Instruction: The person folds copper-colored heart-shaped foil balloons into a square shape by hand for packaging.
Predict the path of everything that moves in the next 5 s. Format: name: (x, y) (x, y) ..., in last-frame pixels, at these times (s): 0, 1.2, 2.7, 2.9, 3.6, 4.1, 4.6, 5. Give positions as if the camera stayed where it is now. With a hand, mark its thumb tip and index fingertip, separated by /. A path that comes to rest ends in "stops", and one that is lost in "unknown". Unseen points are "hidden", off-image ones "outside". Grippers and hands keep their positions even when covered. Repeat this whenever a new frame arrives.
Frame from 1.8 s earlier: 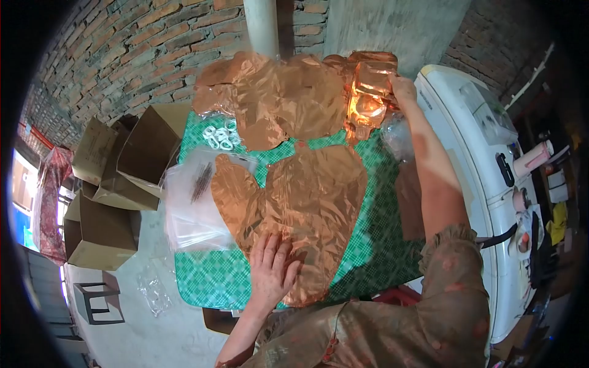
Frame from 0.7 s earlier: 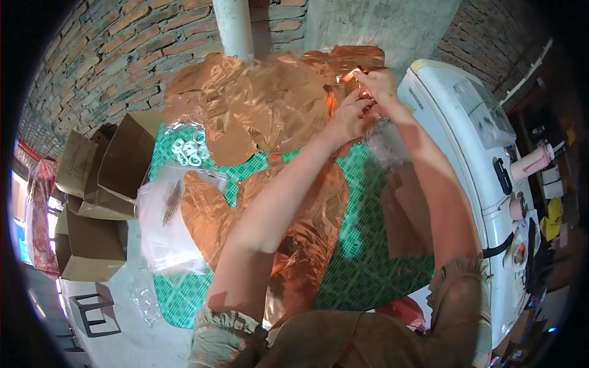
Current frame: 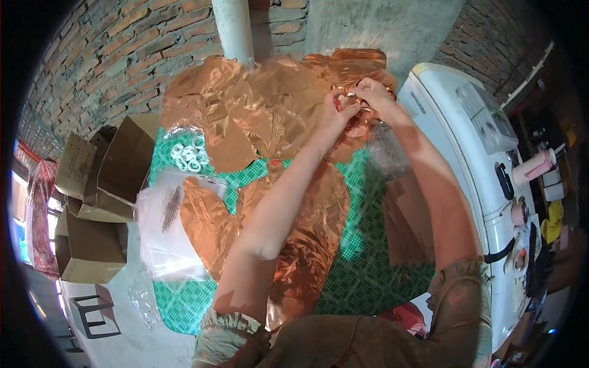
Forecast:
copper heart-shaped foil balloon: (352, 99) (329, 98) (225, 237) (258, 339) (278, 366) (294, 329) (291, 282) (283, 275)
left hand: (357, 104)/(343, 94) (305, 72)/(309, 76) (181, 306)/(193, 324) (194, 337)/(209, 356) outside/(266, 357) (258, 357)/(261, 357) (269, 337)/(279, 344) (262, 338)/(255, 335)
right hand: (348, 88)/(354, 90) (360, 99)/(358, 89) (245, 159)/(225, 114) (277, 327)/(240, 267) (304, 364)/(303, 353) (318, 243)/(320, 238) (296, 179)/(295, 173) (276, 176)/(281, 173)

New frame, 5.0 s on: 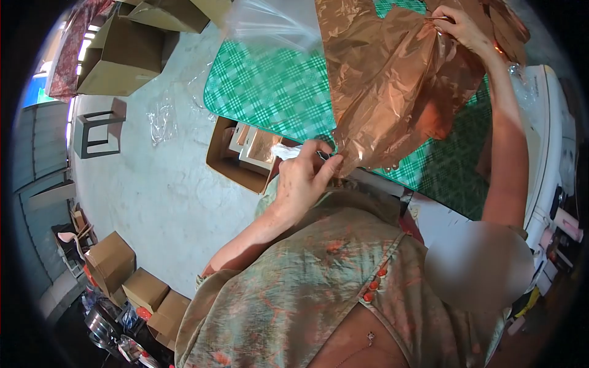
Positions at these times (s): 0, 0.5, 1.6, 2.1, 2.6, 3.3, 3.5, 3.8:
copper heart-shaped foil balloon: (405, 99) (404, 95) (400, 95) (409, 89) stops
left hand: (338, 158)/(327, 152) (339, 155)/(331, 134) stops
right hand: (435, 22)/(437, 24) (429, 20)/(429, 20) (412, 18)/(412, 14) (412, 12)/(409, 3) (404, 5)/outside (401, 5)/outside (399, 6)/outside (401, 12)/outside

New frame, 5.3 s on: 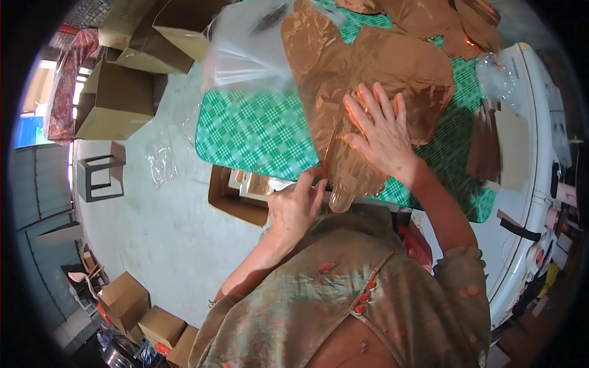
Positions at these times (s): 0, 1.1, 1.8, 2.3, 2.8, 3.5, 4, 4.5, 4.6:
copper heart-shaped foil balloon: (382, 110) (386, 107) (388, 105) (387, 104) (389, 106) (388, 107) (384, 105) (393, 106) (393, 105)
left hand: (321, 180)/(318, 167) (332, 98)/(337, 78) (331, 99)/(346, 80) (335, 100)/(346, 77) (382, 128)/(377, 81) (375, 124)/(369, 81) (372, 121)/(366, 85) (366, 119)/(364, 90) (366, 119)/(364, 89)
right hand: (350, 136)/(349, 98) (363, 117)/(367, 79) (361, 115)/(363, 80) (354, 115)/(359, 81) (358, 111)/(360, 79) (381, 107)/(383, 75) (378, 105)/(378, 74) (353, 86)/(347, 61) (363, 77)/(360, 51)

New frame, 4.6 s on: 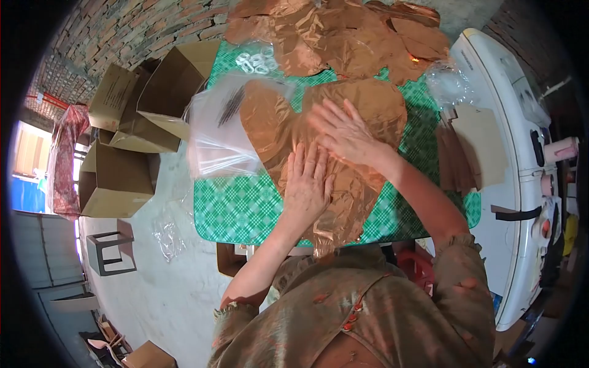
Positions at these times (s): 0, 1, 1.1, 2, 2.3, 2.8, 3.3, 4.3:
copper heart-shaped foil balloon: (352, 156) (345, 160) stops
copper heart-shaped foil balloon: (293, 138) (293, 138) (293, 138) (288, 141) (299, 140) (311, 146) (316, 147) (327, 144)
left hand: (331, 177)/(323, 151) (328, 175)/(319, 151) (324, 173)/(315, 151) (253, 120)/(245, 120) (282, 100)/(276, 100) (281, 153)/(287, 135) (317, 167)/(309, 138) (322, 172)/(316, 141)

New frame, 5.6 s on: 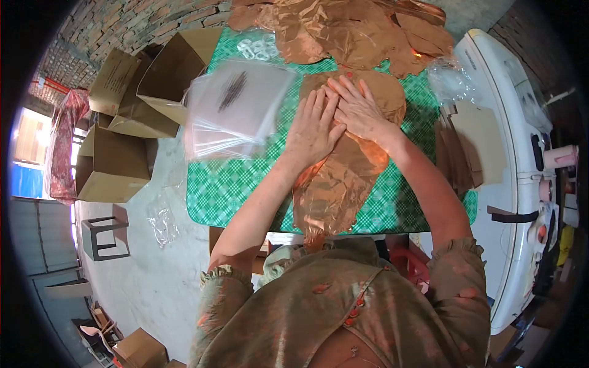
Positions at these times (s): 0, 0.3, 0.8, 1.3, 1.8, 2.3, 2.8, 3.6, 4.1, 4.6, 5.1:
right hand: (333, 109)/(327, 87) (368, 91)/(371, 71) (375, 75)/(383, 73) (345, 56)/(350, 66) (370, 88)/(368, 74) (355, 99)/(356, 78) (347, 108)/(347, 83) (347, 109)/(343, 88) (356, 90)/(351, 70) (391, 94)/(403, 94) (389, 80)/(393, 83)

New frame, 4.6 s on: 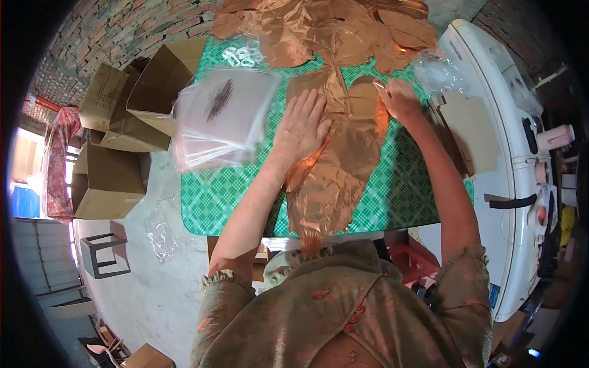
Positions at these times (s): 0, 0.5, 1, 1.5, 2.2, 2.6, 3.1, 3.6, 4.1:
copper heart-shaped foil balloon: (341, 152) (340, 153) (337, 151) (337, 152) (334, 152) (331, 151) (331, 153) stops
left hand: (327, 121)/(322, 96) (328, 120)/(325, 95) (328, 121)/(325, 98) (328, 121)/(325, 96) (329, 120)/(324, 93) (328, 120)/(325, 97) (321, 122)/(323, 98) (326, 121)/(320, 102) (319, 123)/(314, 106)
right hand: (378, 90)/(390, 90) (375, 76)/(379, 79) (373, 77)/(368, 73) (376, 93)/(361, 87) (353, 115)/(352, 96) (347, 116)/(342, 99) (335, 115)/(339, 97) (363, 117)/(356, 98) (343, 128)/(348, 102)

